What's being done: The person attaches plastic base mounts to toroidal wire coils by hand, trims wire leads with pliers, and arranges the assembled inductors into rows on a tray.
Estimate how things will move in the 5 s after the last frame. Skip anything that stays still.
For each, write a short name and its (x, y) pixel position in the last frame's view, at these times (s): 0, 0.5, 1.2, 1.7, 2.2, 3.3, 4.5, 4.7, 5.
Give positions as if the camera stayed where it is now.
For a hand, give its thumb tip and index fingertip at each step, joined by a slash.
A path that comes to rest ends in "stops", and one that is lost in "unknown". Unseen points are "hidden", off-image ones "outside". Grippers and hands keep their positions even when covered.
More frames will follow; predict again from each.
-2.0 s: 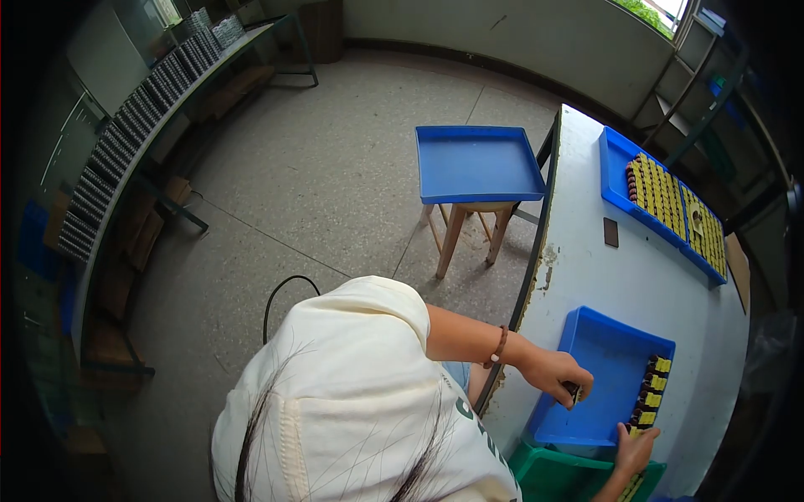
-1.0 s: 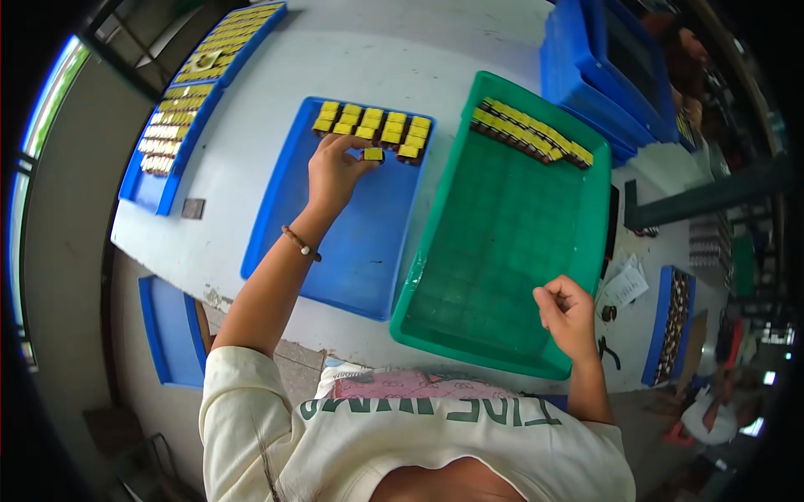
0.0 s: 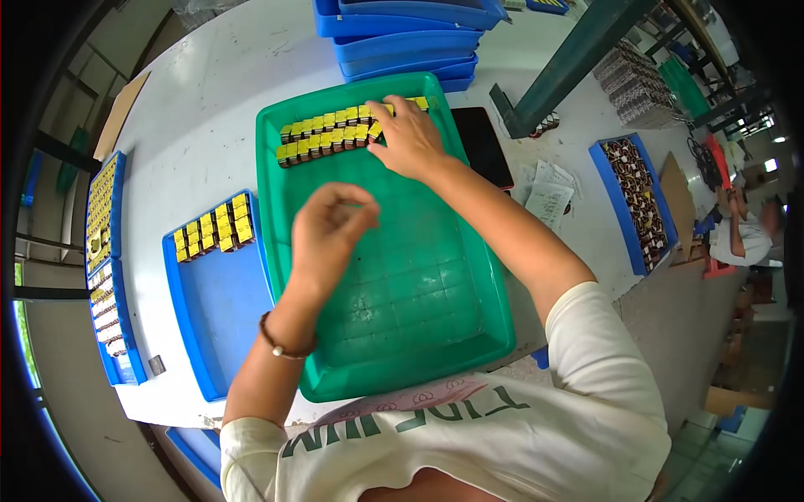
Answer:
copper coil inductor with yellow base: hidden hidden (319, 182) (305, 217) (302, 221) (297, 228) (275, 233) (276, 245) (276, 246)
copper coil inductor with yellow base: hidden hidden hidden (326, 211) (329, 211) (328, 190) (315, 210) (311, 216) (301, 226)
copper coil inductor with yellow base: hidden hidden hidden (347, 214) (342, 238) (347, 216) (344, 223) (341, 229) (330, 235)
left hand: (370, 216)/(365, 203) (358, 262)/(357, 253) (310, 232)/(306, 217) (304, 237)/(296, 217) (290, 237)/(293, 219) (288, 242)/(302, 213) (282, 238)/(292, 219) (297, 250)/(292, 230) (295, 248)/(294, 226)
right hand: (377, 139)/(372, 107) (352, 149)/(348, 124) (322, 193)/(320, 181) (315, 231)/(300, 206) (314, 237)/(309, 216) (329, 204)/(320, 188) (323, 207)/(308, 197) (320, 214)/(305, 209) (308, 227)/(303, 219)

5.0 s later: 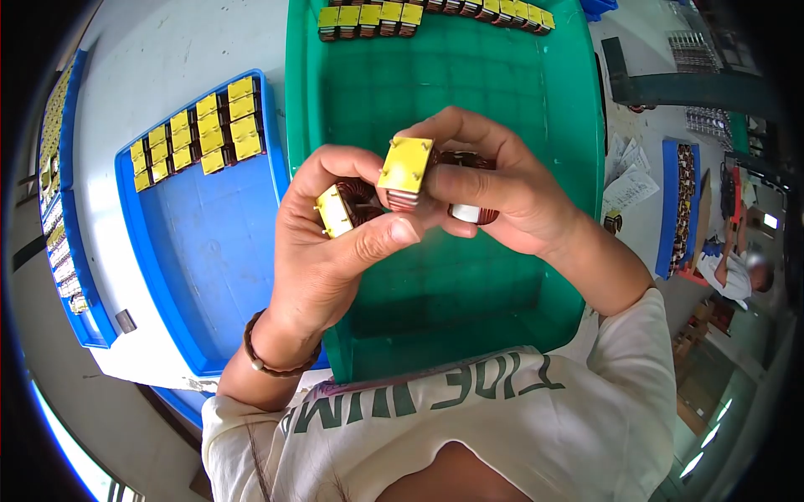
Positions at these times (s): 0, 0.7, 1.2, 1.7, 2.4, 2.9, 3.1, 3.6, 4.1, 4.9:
copper coil inductor with yellow base: (344, 208) (351, 205) (349, 205) (365, 205) (350, 214) (356, 209) (357, 207) (354, 205) (352, 203) (332, 208)
copper coil inductor with yellow base: (407, 173) (414, 184) (396, 188) (414, 192) (387, 183) (395, 183) (401, 183) (404, 183) (402, 174) (407, 170)
copper coil inductor with yellow base: (467, 164) hidden hidden hidden (485, 122) hidden hidden hidden hidden hidden
copper coil inductor with yellow base: (474, 211) (493, 199) (523, 185) (507, 158) (495, 157) (518, 157) (516, 174) (519, 168) hidden hidden
left hand: (398, 226)/(383, 167) (405, 217)/(397, 156) (415, 223)/(386, 177) (423, 219)/(399, 179) (364, 187)/(399, 146) (364, 182)/(399, 154) (372, 183)/(393, 162) (378, 186)/(393, 160) (391, 195)/(387, 147) (411, 214)/(378, 153)
right hand: (429, 183)/(406, 155) (411, 235)/(439, 180) (437, 208)/(433, 171) (446, 172)/(449, 173) (472, 109)/(469, 118) (443, 169)/(437, 151) (441, 171)/(436, 154) (447, 160)/(444, 139) (442, 184)/(435, 171) (443, 179)/(411, 145)

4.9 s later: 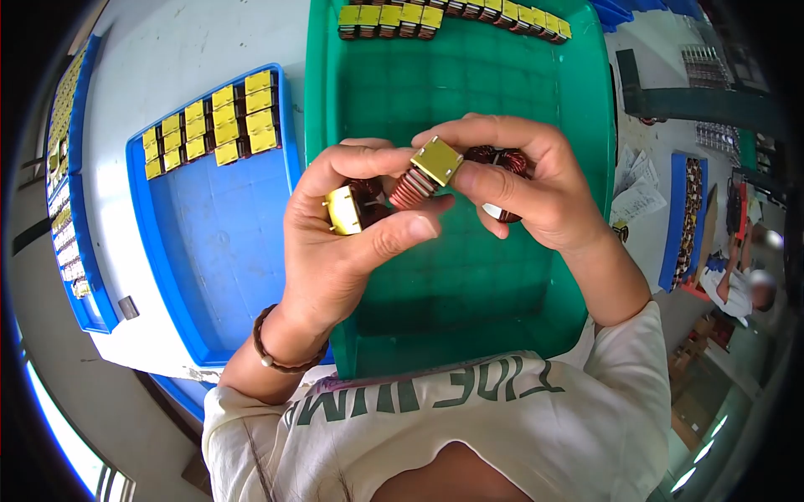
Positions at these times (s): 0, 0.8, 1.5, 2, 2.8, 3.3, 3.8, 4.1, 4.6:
copper coil inductor with yellow base: (353, 207) (172, 222) (175, 210) (163, 212) (176, 176) stops
copper coil inductor with yellow base: (425, 173) (194, 180) (200, 165) stops
copper coil inductor with yellow base: hidden (449, 140) (464, 128) (463, 123) (461, 114) (454, 122) (448, 146) (435, 139) (427, 157)
copper coil inductor with yellow base: hidden (480, 195) (496, 178) (495, 175) (494, 170) (485, 158) (490, 168) (503, 154) (511, 166)
left hand: (427, 216)/(397, 155) (193, 195)/(177, 186) (197, 187)/(183, 186) (181, 208)/(159, 198) (173, 190)/(154, 185) (222, 202)/(193, 184) (451, 204)/(423, 151) (426, 187)/(404, 138) (426, 198)/(414, 130)
right hand: (460, 184)/(430, 148) (449, 164)/(442, 127) (461, 150)/(453, 114) unknown

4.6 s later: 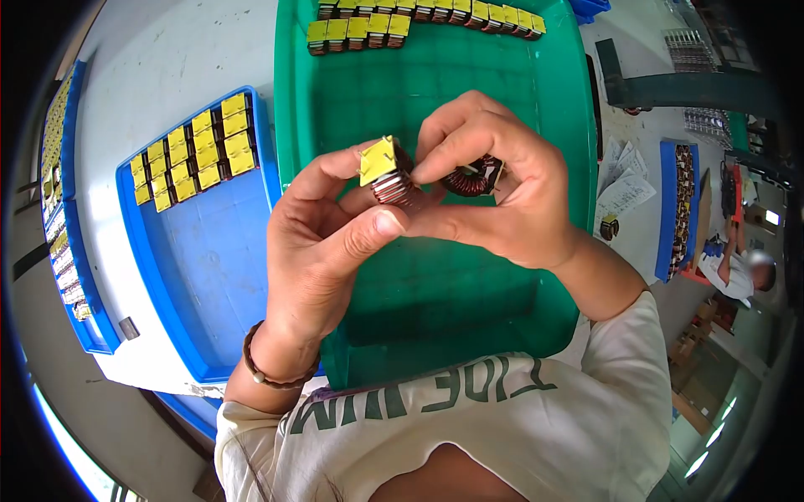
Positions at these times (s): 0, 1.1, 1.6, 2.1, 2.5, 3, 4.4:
copper coil inductor with yellow base: (388, 172) (357, 175) (343, 181) (330, 214) (336, 215) (335, 212) (177, 303)
copper coil inductor with yellow base: (474, 174) (440, 125) (427, 150) (404, 180) (391, 186) (397, 185) (208, 266)
left hand: (386, 214)/(378, 145) (344, 211)/(351, 145) (368, 217)/(360, 157) (391, 222)/(366, 165) (397, 232)/(384, 158) (387, 227)/(379, 156) (230, 293)/(191, 243)
right hand: (411, 221)/(425, 169) (464, 140)/(429, 95) (448, 157)/(406, 121) (429, 235)/(434, 166) (413, 243)/(432, 200) (431, 169)/(415, 148) (436, 118)/(452, 136)

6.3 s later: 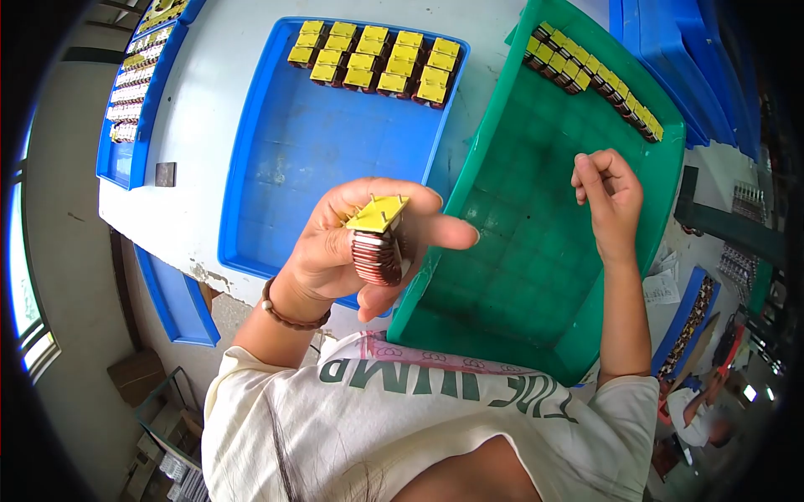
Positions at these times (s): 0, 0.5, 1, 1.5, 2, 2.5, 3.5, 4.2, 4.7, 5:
copper coil inductor with yellow base: hidden hidden hidden (235, 116) (263, 99) (265, 90) (402, 136) (430, 112) stops
copper coil inductor with yellow base: (378, 240) (372, 253) (364, 246) (268, 86) (294, 76) stops
left hand: (345, 244)/(432, 193) (328, 260)/(421, 216) (322, 250)/(407, 206) (277, 97)/(269, 79) (284, 86)/(278, 67) (285, 82)/(273, 68) (398, 146)/(400, 115) (414, 128)/(414, 102) (562, 303)/(577, 298) (541, 268)/(549, 260)

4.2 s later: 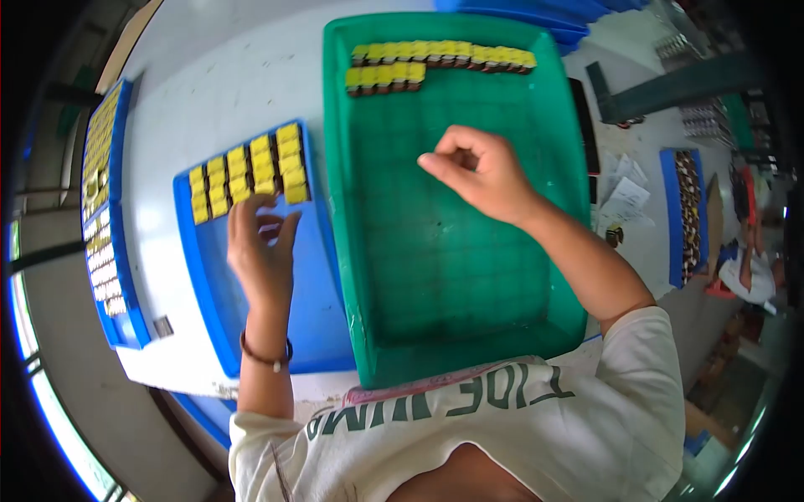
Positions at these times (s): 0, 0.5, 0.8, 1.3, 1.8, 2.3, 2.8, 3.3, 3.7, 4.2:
bunch of yellow-based coil inductors: (386, 78) (386, 78) (378, 79) (379, 81) (371, 86) (369, 92) (368, 97) (451, 180) (439, 197) (439, 193)
left hand: (292, 217)/(273, 203) (476, 295)/(482, 285) (447, 271)/(450, 260) (459, 278)/(459, 265) (452, 280)/(455, 269) (456, 282)/(459, 269) (456, 279)/(460, 267) (413, 227)/(410, 203) (417, 229)/(405, 198) (422, 228)/(413, 194)
right hand: (430, 163)/(446, 171) (377, 90)/(375, 76) (375, 97)/(377, 72) (371, 97)/(373, 74) (362, 100)/(368, 74) (362, 107)/(368, 79) (362, 108)/(370, 84) (436, 170)/(420, 154) (444, 234)/(417, 197) (446, 226)/(420, 191)

